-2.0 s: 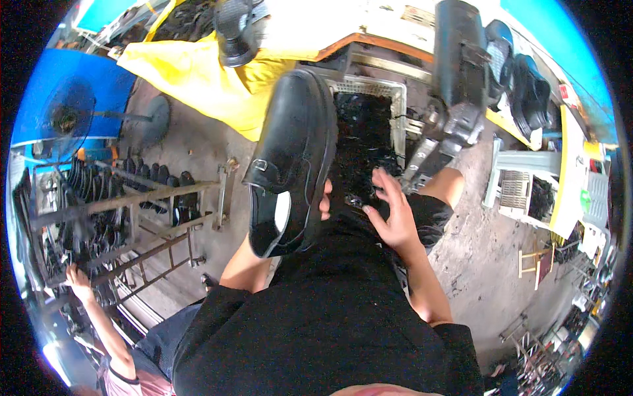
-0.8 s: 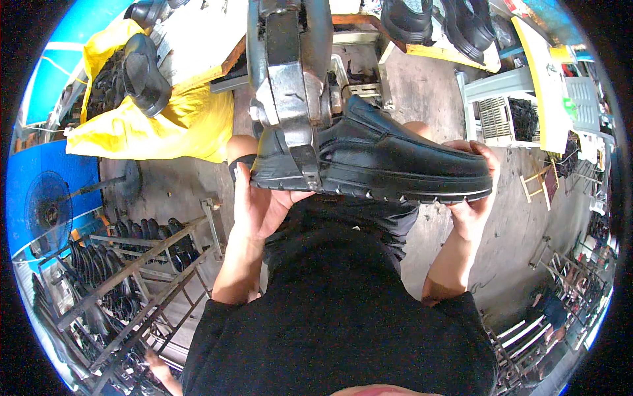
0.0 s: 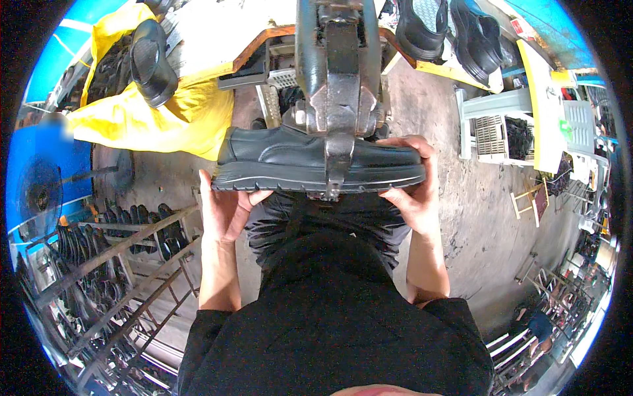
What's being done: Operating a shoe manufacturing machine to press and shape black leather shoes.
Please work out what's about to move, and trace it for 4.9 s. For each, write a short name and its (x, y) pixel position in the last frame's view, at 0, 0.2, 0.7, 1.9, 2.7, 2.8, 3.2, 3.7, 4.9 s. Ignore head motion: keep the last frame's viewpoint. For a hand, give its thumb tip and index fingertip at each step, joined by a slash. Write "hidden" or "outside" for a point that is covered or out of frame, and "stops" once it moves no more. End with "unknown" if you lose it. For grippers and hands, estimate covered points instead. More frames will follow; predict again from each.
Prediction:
black leather slip-on shoe: (316, 161) (304, 158) (291, 171) (185, 47) stops
black leather slip-on shoe: (422, 28) (422, 28) hidden (476, 117) (365, 173) (377, 172) (389, 173) (411, 167) (284, 166)
left hand: (199, 171)/(239, 149) (194, 176)/(231, 153) (219, 233)/(238, 201) (312, 157)/(283, 120) (318, 187)/(299, 137) (345, 200)/(313, 137) (361, 216)/(319, 131) (322, 195)/(305, 143) (205, 205)/(192, 171)
right hand: (377, 194)/(406, 141) (361, 193)/(386, 135) (382, 152)/(375, 131) (486, 134)/(504, 116) (417, 209)/(418, 182) (426, 209)/(424, 183) (433, 212)/(438, 170) (473, 207)/(498, 157) (348, 194)/(363, 132)

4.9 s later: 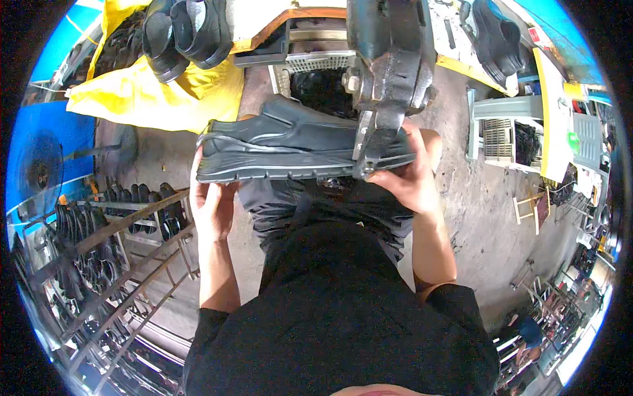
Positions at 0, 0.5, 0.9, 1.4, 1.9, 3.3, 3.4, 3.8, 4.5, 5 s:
black leather slip-on shoe: (305, 146) (345, 158) (349, 160) (362, 159) (393, 154) (334, 149) (349, 150) (394, 166) (324, 150) (321, 146)
left hand: (215, 183)/(203, 148) (351, 183)/(350, 118) (346, 188)/(338, 138) (348, 190)/(334, 131) (327, 180)/(314, 135) (243, 179)/(237, 145) (264, 174)/(246, 135) (289, 164)/(275, 127) (238, 174)/(211, 136) (271, 199)/(209, 136)
right hand: (367, 180)/(385, 119) (358, 180)/(376, 124) (353, 192)/(376, 128) (373, 197)/(387, 142) (438, 193)/(455, 135) (414, 192)/(425, 125) (426, 195)/(444, 130) (439, 236)/(480, 162) (386, 196)/(411, 128) (370, 188)/(383, 120)

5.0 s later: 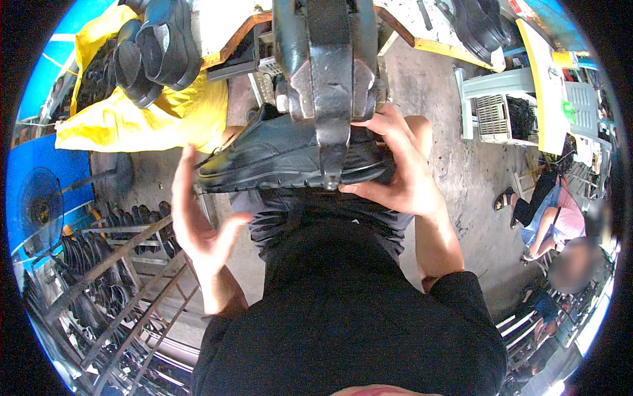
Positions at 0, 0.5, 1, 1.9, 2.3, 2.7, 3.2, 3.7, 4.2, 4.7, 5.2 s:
black leather slip-on shoe: (295, 155) (332, 161) (336, 161) (339, 157) (358, 156) (375, 147) (383, 144) outside (423, 23) stops
black leather slip-on shoe: (479, 28) (479, 28) (479, 28) (479, 28) (479, 28) (479, 28) (479, 28) (479, 28) (502, 31) (357, 186) (378, 161)
left hand: (253, 214)/(184, 161) (310, 191)/(305, 131) (330, 192)/(307, 135) (330, 194)/(314, 133) (334, 192)/(307, 125) (336, 193)/(304, 127) (364, 224)/(394, 224) (337, 185)/(342, 166) (347, 195)/(353, 168) (348, 210)/(358, 165) (354, 196)/(313, 128)
right hand: (352, 191)/(355, 120) (350, 188)/(340, 116) (342, 198)/(368, 123) (350, 184)/(364, 124) (395, 183)/(393, 125) (439, 170)/(423, 116) (413, 150)/(415, 122) outside (499, 57)/(519, 53) (378, 199)/(385, 160) (427, 200)/(428, 165)

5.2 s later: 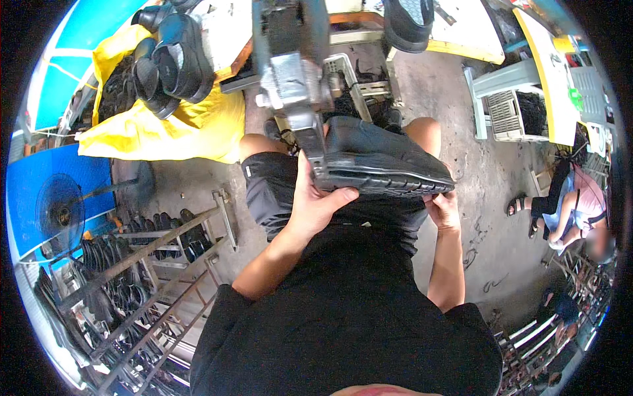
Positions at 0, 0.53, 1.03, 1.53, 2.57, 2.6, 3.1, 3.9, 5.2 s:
black leather slip-on shoe: (384, 160) (388, 156) (393, 151) (345, 149) (319, 158) (320, 158) (322, 161) (381, 153) (336, 145)
left hand: (357, 192)/(318, 130) (358, 195)/(319, 121) (308, 180)/(286, 131) (263, 188)/(263, 158) (319, 189)/(287, 126) (328, 190)/(301, 126) (329, 188)/(315, 142) (331, 184)/(317, 139) (256, 187)/(248, 160)
right hand: (436, 197)/(437, 164) (438, 195)/(445, 157) (473, 198)/(490, 140) (432, 179)/(444, 119) (348, 181)/(348, 124) (347, 181)/(347, 124) (349, 190)/(357, 122) (427, 183)/(442, 128) (418, 175)/(430, 94)

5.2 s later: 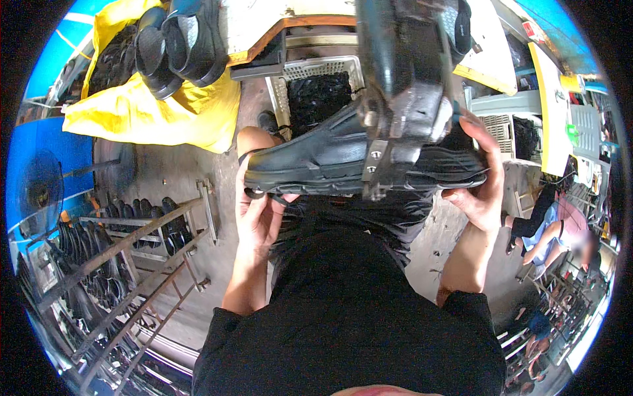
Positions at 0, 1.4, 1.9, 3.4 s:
black leather slip-on shoe: (361, 158) (418, 175) (434, 187) (328, 160)
left hand: (262, 191)/(253, 159) (320, 190)/(295, 143) (307, 190)/(285, 151) (284, 202)/(235, 147)
right hand: (444, 201)/(463, 124) (486, 241)/(515, 162) (474, 259)/(531, 169) (368, 200)/(389, 125)

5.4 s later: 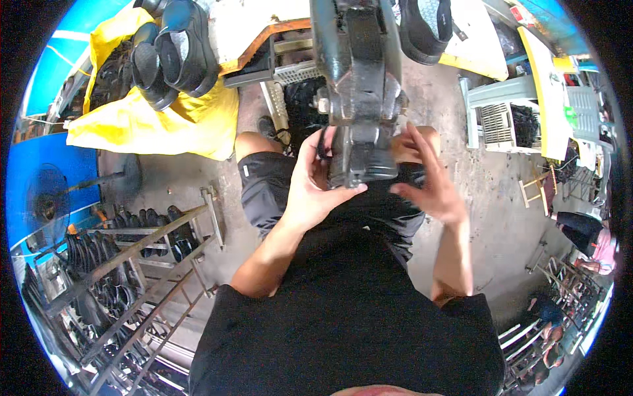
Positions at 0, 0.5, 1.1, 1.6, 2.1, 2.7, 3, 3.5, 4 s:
black leather slip-on shoe: (358, 158) (378, 158) (363, 153) (357, 159) (335, 156) (284, 162) (294, 154) (301, 165) (336, 156)
left hand: (363, 192)/(331, 132) (371, 195)/(352, 131) (311, 187)/(283, 135) (280, 197)/(260, 151) (245, 192)/(212, 145) (218, 203)/(189, 167) (273, 201)/(231, 167) (296, 199)/(267, 168) (294, 195)/(253, 154)
right hand: (400, 190)/(412, 125) (371, 200)/(395, 111) (398, 192)/(433, 121) (412, 196)/(436, 125) (372, 197)/(416, 109) (333, 195)/(355, 110) (358, 168)/(374, 131) (333, 170)/(338, 163) (439, 165)/(452, 128)

